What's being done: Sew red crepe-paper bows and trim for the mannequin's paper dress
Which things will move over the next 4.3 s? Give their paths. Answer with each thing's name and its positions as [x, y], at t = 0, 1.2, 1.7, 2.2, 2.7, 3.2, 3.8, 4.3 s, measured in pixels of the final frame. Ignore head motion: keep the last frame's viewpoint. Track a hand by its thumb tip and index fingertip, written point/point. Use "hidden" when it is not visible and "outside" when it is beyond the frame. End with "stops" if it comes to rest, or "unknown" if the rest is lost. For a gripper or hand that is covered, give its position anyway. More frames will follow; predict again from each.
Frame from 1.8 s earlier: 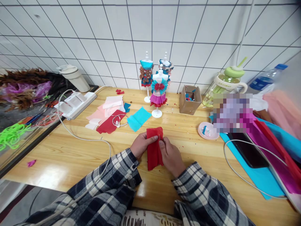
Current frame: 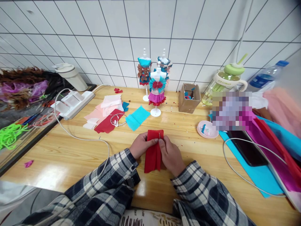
right hand: [161, 140]/[160, 144] [162, 140]/[159, 142] [162, 140]/[160, 143] [161, 140]/[160, 145] [162, 140]/[161, 146] [161, 140]/[160, 150] [160, 141]/[159, 147] [161, 140]/[158, 144]

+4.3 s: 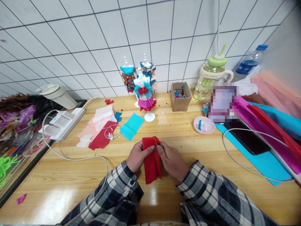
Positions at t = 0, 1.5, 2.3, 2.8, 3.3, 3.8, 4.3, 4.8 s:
folded red crepe-paper sheet: [152, 160] [153, 162] [150, 156] [149, 159] [155, 152] [156, 153] [158, 152] [160, 156]
black thread snips: [158, 144] [159, 143] [187, 99] [161, 131] [166, 135] [185, 136] stops
left hand: [155, 146]/[156, 143] [158, 149]/[157, 147] [149, 141]/[149, 142] [151, 143]/[147, 140] [156, 151]/[155, 147] [153, 150]/[156, 148] [149, 153]/[153, 150] [147, 155]/[153, 155]
right hand: [158, 146]/[157, 151] [160, 144]/[159, 149] [187, 86]/[184, 97] [165, 131]/[162, 133] [160, 136]/[161, 136] [169, 141]/[167, 130] [166, 151]/[164, 147] [175, 156]/[168, 156]

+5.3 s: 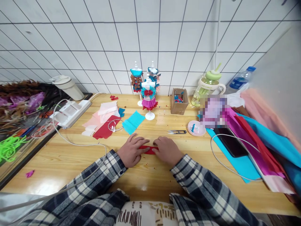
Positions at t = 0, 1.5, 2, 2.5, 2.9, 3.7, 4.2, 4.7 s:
folded red crepe-paper sheet: [150, 150] [136, 148] [145, 149] [144, 146] [143, 145] [144, 147] stops
black thread snips: [177, 132] [177, 132] [177, 132] [173, 133] [161, 138] [156, 145] stops
left hand: [139, 156]/[151, 150] [145, 140]/[144, 140] [156, 146]/[157, 145] [154, 141]/[153, 143] [153, 139]/[153, 140] [155, 140]/[155, 140] [156, 142]/[156, 142] [155, 139]/[155, 140]
right hand: [155, 148]/[155, 145] [150, 138]/[150, 132] [154, 141]/[154, 141] [176, 135]/[174, 135] [162, 139]/[161, 139] [160, 141]/[160, 148] stops

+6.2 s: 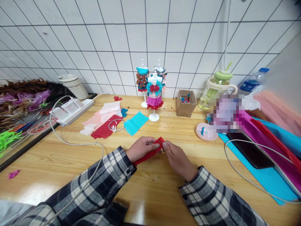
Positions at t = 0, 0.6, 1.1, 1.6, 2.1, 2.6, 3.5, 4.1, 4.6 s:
folded red crepe-paper sheet: [150, 153] [150, 153] [145, 149] [140, 147] [140, 146] [142, 148] [153, 141] [145, 143] [147, 145]
black thread snips: [163, 147] [163, 148] [175, 139] [178, 137] [181, 136] [181, 136] [181, 136] [167, 136] [159, 139]
small red paper scrap: hidden hidden [164, 128] [161, 129] [185, 90] hidden hidden hidden hidden
left hand: [161, 145]/[162, 147] [161, 146]/[162, 148] [156, 139]/[155, 141] [149, 133]/[149, 135] [148, 131]/[148, 134] [147, 130]/[152, 132] [161, 145]/[159, 149] [154, 137]/[154, 143] [156, 140]/[157, 145]
right hand: [164, 143]/[164, 152] [163, 143]/[163, 152] [171, 139]/[173, 143] [162, 131]/[164, 129] [185, 92]/[184, 93] [158, 134]/[157, 128] [164, 135]/[164, 134] [167, 140]/[167, 140] [160, 143]/[159, 148]

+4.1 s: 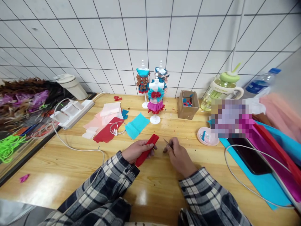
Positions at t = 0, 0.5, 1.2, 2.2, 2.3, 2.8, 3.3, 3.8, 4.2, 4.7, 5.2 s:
folded red crepe-paper sheet: [147, 149] [149, 152] [150, 153] stops
black thread snips: [169, 145] [161, 149] stops
left hand: [155, 144]/[156, 149] [158, 147]/[158, 150] [159, 148]/[160, 151] [159, 149]/[160, 152] [159, 149]/[160, 151] [159, 149]/[159, 150] [159, 151]/[160, 152] [159, 149]/[160, 150] stops
right hand: [169, 145]/[169, 145] [162, 149]/[160, 153] [161, 149]/[160, 153] [161, 149]/[163, 153] stops

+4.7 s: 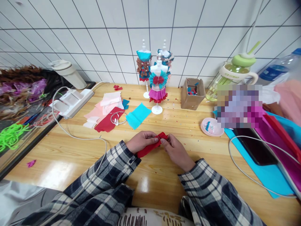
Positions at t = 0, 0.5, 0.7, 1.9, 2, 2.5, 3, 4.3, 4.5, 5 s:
folded red crepe-paper sheet: [150, 146] [150, 145] [150, 145] [150, 147] [150, 147] [133, 123] [126, 122] stops
black thread snips: [164, 140] [163, 139] [163, 139] [164, 141] [164, 141] [172, 137] [175, 125] [191, 124] [195, 129] [185, 137]
narrow red crepe-paper strip: hidden hidden hidden hidden hidden [167, 126] [171, 127] [171, 130] [173, 131] [172, 140]
left hand: [160, 140]/[159, 141] [160, 138]/[159, 139] [160, 138]/[159, 139] [160, 141]/[160, 142] [160, 141]/[159, 142] [135, 114]/[135, 111] [160, 135]/[163, 132] [164, 138]/[157, 142] [164, 140]/[157, 143] [159, 140]/[162, 131]
right hand: [161, 139]/[164, 143] [162, 139]/[164, 143] [162, 138]/[165, 144] [161, 139]/[164, 144] [161, 140]/[164, 144] [169, 138]/[171, 130] [174, 126]/[174, 125] [185, 124]/[183, 126] [191, 124]/[189, 126] [179, 132]/[178, 132]

